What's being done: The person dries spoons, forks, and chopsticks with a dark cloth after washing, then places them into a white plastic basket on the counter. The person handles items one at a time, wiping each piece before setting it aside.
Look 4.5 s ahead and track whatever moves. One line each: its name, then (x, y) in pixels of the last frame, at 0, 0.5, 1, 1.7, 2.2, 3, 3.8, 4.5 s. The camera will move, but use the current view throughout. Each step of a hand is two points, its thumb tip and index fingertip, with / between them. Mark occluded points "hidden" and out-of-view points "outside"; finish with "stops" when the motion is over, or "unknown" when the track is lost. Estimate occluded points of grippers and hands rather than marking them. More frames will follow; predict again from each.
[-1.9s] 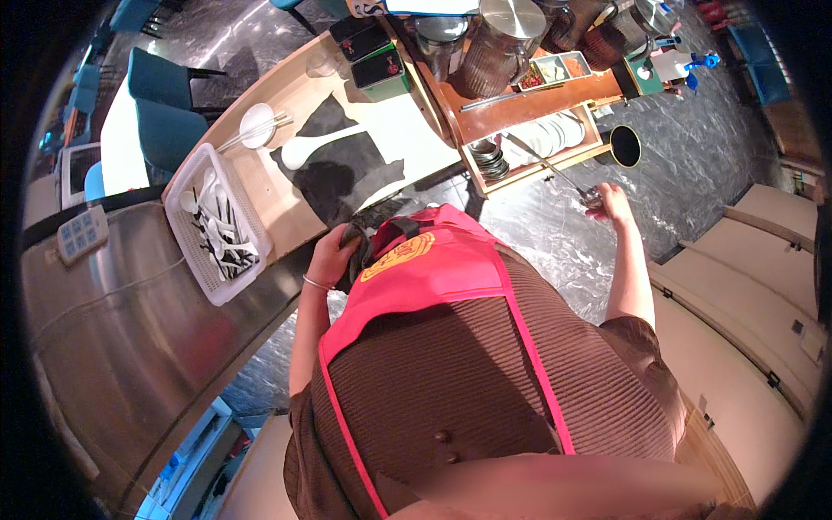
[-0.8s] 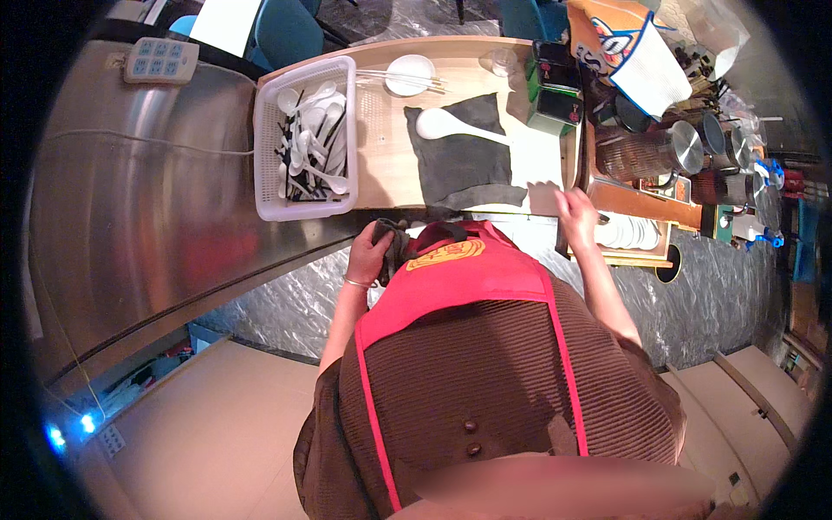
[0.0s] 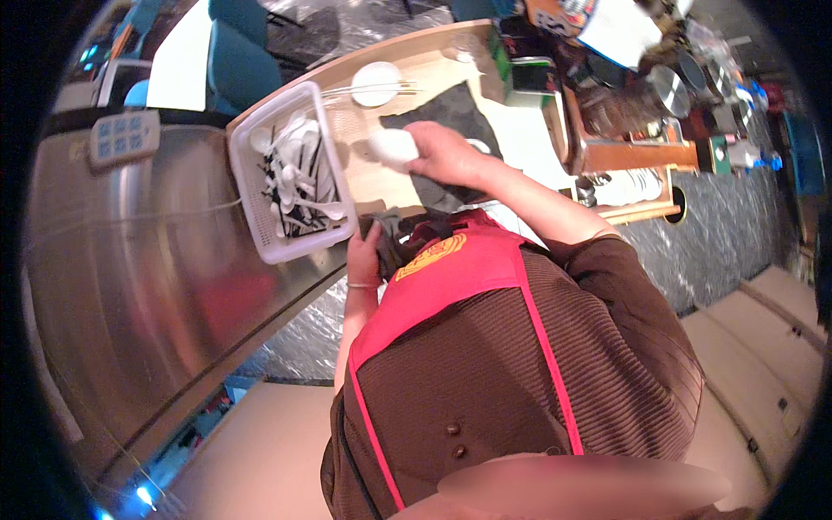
dark wiping cloth: (389, 237) (478, 182) (480, 185) (482, 182) (496, 163) (442, 213) (393, 231) (395, 162)
large white serving spoon: (406, 149) (455, 202) (461, 217) (471, 214) (493, 200) (648, 232) hidden hidden
left hand: (374, 223)/(379, 218) (452, 157)/(460, 150) (453, 170)/(457, 159) (464, 170)/(470, 165) (484, 145)/(481, 134) (401, 191)/(421, 180) (349, 236)/(366, 213) (323, 202)/(326, 184)
right hand: (407, 164)/(404, 144) (513, 200)/(503, 184) (600, 191)/(600, 179) (576, 197)/(574, 195) (561, 197)/(553, 194) (660, 236)/(664, 243) (610, 189)/(623, 193) (415, 175)/(411, 162)

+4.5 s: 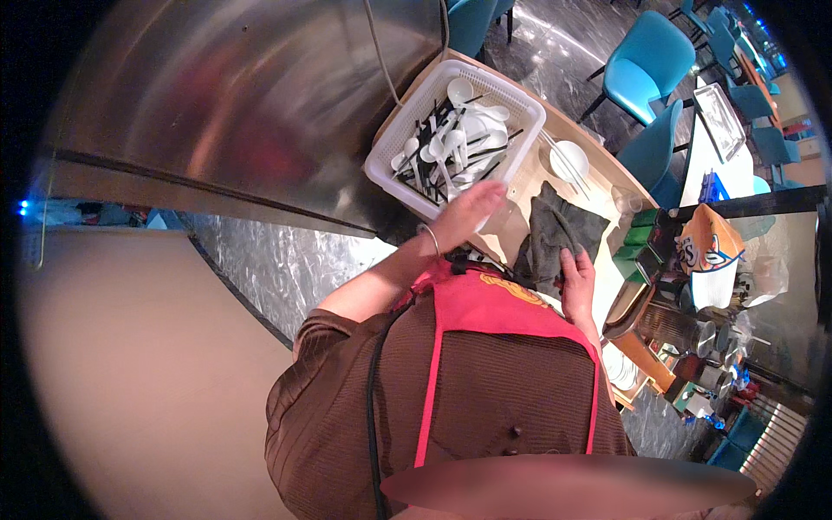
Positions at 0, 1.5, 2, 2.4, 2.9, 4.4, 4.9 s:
dark wiping cloth: (555, 230) (580, 194) (583, 220) (613, 210) (586, 202) (569, 327) (544, 307)
white ladle: (484, 127) (514, 152) (568, 238) (568, 237) (601, 223) (608, 394) hidden
left hand: (496, 199)/(502, 188) (482, 191)/(496, 202) (526, 254)/(516, 260) (531, 254)/(524, 244) (562, 252)/(558, 244) (563, 326)/(574, 317) (544, 317)/(539, 301)
right hand: (562, 253)/(562, 241) (591, 206)/(591, 189) (595, 188)/(578, 193) (593, 247)/(620, 199) (626, 211)/(625, 207) (610, 408)/(611, 399) (605, 369)/(605, 373)

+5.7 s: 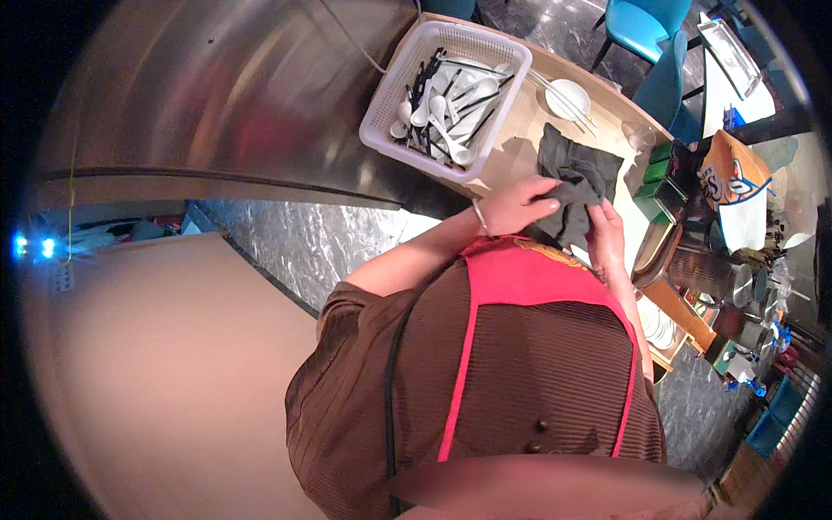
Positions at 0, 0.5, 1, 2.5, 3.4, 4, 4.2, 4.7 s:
dark wiping cloth: (572, 198) (580, 204) (574, 182) (568, 189) (565, 175) (615, 116) (611, 123) (628, 129)
small white soup spoon: hidden hidden (444, 115) (572, 163) (539, 113) (579, 100) (569, 102) (569, 102)
left hand: (555, 211)/(564, 190) (439, 125)/(439, 126) (433, 122)/(434, 122) (570, 158)/(552, 163) (524, 107)/(527, 125) (420, 127)/(425, 136) (418, 127)/(417, 130) (419, 112)/(414, 113)
right hand: (589, 199)/(582, 187) (609, 196)/(593, 186) (600, 196)/(593, 180) (566, 187)/(568, 187) (571, 158)/(569, 152) (614, 120)/(621, 115) (611, 117)/(619, 114) (643, 129)/(635, 132)

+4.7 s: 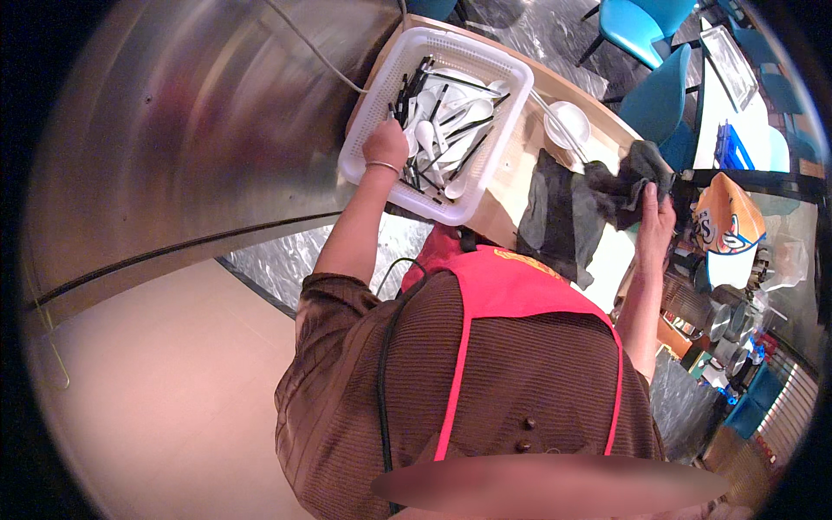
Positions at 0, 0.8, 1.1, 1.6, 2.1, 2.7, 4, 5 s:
dark wiping cloth: (633, 178) (533, 194) (579, 168) (563, 199) (556, 228) (527, 192) (559, 189) (574, 181)
small white soup spoon: (406, 136) (509, 188) (552, 191) (562, 182) (546, 186) (533, 156) (513, 180) (513, 180)
small white soup spoon: hidden hidden hidden hidden hidden (430, 136) (425, 112) (576, 182)
left hand: (401, 132)/(395, 133) (503, 191)/(508, 175) (533, 202)/(528, 201) (545, 212)/(532, 214) (542, 171)/(533, 191) (472, 172)/(475, 182) (425, 124)/(418, 125) (544, 223)/(542, 217)
right hand: (650, 183)/(639, 179) (544, 203)/(546, 187) (581, 174)/(588, 161) (558, 205)/(557, 196) (551, 238)/(549, 224) (535, 183)/(534, 181) (567, 201)/(562, 197) (589, 175)/(586, 164)

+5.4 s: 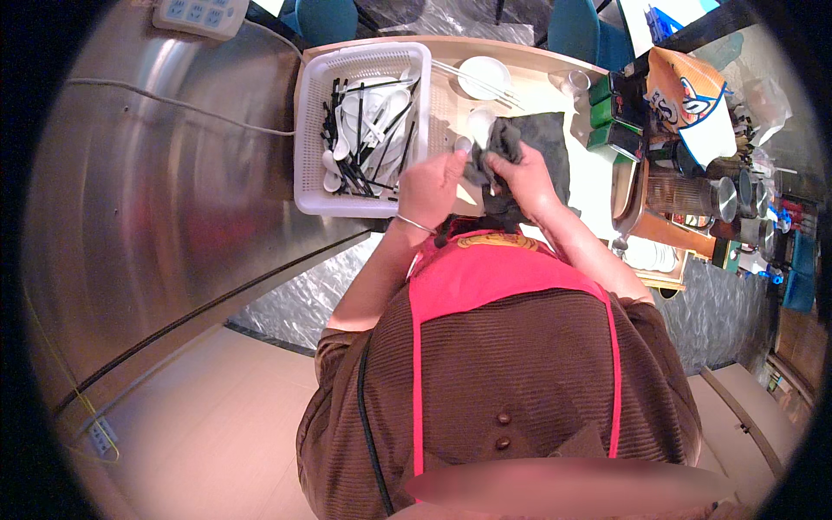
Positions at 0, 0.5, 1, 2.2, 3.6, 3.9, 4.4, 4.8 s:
dark wiping cloth: (497, 149) (502, 173) (543, 76) (430, 156) (458, 174) (513, 146) (521, 77) (555, 69)
small white soup spoon: (481, 130) (468, 142) (489, 77) (485, 79) (485, 79) (485, 79) hidden hidden
small white soup spoon: hidden hidden hidden (394, 145) (429, 149) (456, 131) (488, 80) (489, 79)
left hand: (466, 160)/(458, 173) (454, 130)/(453, 144) (367, 165)/(369, 168) (396, 164)/(395, 147) (421, 138)/(420, 160) (442, 133)/(444, 166) (336, 174)/(335, 180) (344, 158)/(334, 168)
right hand: (486, 158)/(487, 154) (493, 182)/(497, 175) (542, 82)/(552, 77) (424, 147)/(420, 141) (450, 181)/(458, 174) (502, 148)/(506, 134) (517, 78)/(531, 72) (548, 64)/(563, 66)

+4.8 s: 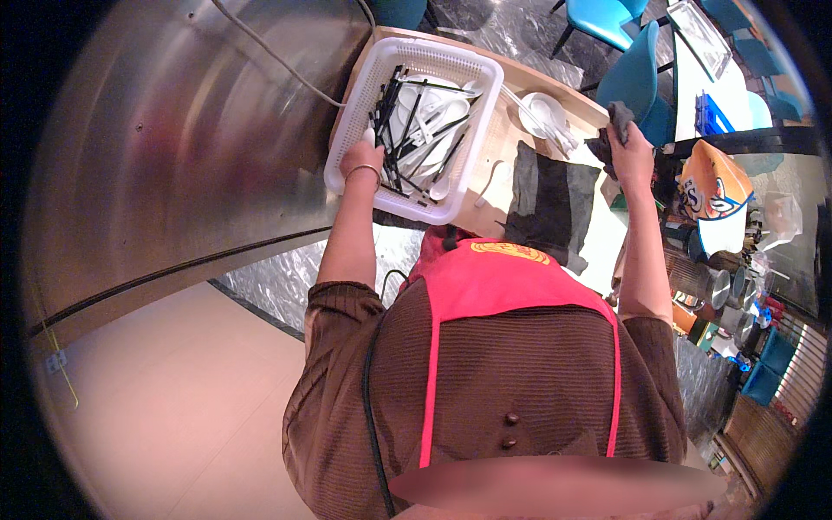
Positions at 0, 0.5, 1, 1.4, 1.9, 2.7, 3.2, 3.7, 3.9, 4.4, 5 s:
dark wiping cloth: (612, 133) (543, 148) (474, 145) (505, 150) (508, 162) (526, 213) (590, 144) (621, 171) (606, 186) (548, 195) (530, 199)
small white soup spoon: (369, 138) (389, 134) (454, 157) (475, 165) (516, 143) (489, 149) (554, 122) (547, 120) stops
small white soup spoon: (364, 163) (364, 163) (364, 163) (364, 163) (364, 163) (364, 163) (364, 163) (368, 150) (370, 143) (364, 173) (418, 185)
left hand: (381, 147)/(367, 153) (393, 148)/(384, 150) (453, 167)/(450, 165) (461, 179)/(453, 181) (490, 178)/(485, 183) (485, 140)/(491, 172) (467, 181)/(460, 165) (362, 158)/(360, 159) (374, 168)/(364, 162) (356, 166)/(353, 166) (420, 189)/(421, 191)
right hand: (608, 127)/(619, 132) (567, 139)/(553, 135) (487, 166)/(477, 135) (514, 152)/(503, 136) (517, 143)/(506, 142) (523, 202)/(524, 196) (582, 137)/(595, 140) (622, 153)/(626, 152) (599, 170)/(602, 168) (553, 171)/(554, 170) (535, 178)/(531, 175)

